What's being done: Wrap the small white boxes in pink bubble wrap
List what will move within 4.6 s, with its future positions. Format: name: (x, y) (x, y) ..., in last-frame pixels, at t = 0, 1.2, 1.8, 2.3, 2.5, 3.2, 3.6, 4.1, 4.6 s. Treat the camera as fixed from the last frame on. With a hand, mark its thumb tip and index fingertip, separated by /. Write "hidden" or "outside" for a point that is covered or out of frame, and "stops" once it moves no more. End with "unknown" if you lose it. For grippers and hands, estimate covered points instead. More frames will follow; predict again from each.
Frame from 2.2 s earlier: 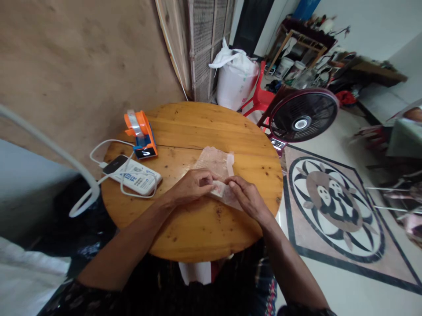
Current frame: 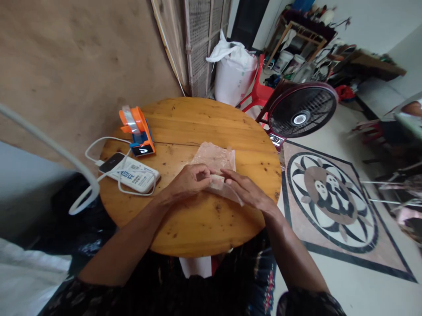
left hand: (210, 181)/(208, 183) (212, 177)/(210, 177) (213, 178)/(214, 175) (216, 179)/(217, 172) (214, 177)/(211, 172) (198, 179)/(183, 170) (204, 178)/(199, 183) (213, 179)/(211, 183) (216, 189)/(217, 194)
right hand: (228, 182)/(220, 171) (228, 179)/(229, 184) (234, 186)/(233, 182) (222, 184)/(219, 176) (221, 186)/(219, 187) (222, 186)/(219, 186) (222, 185)/(220, 187) (221, 188)/(219, 187) (222, 189)/(220, 189)

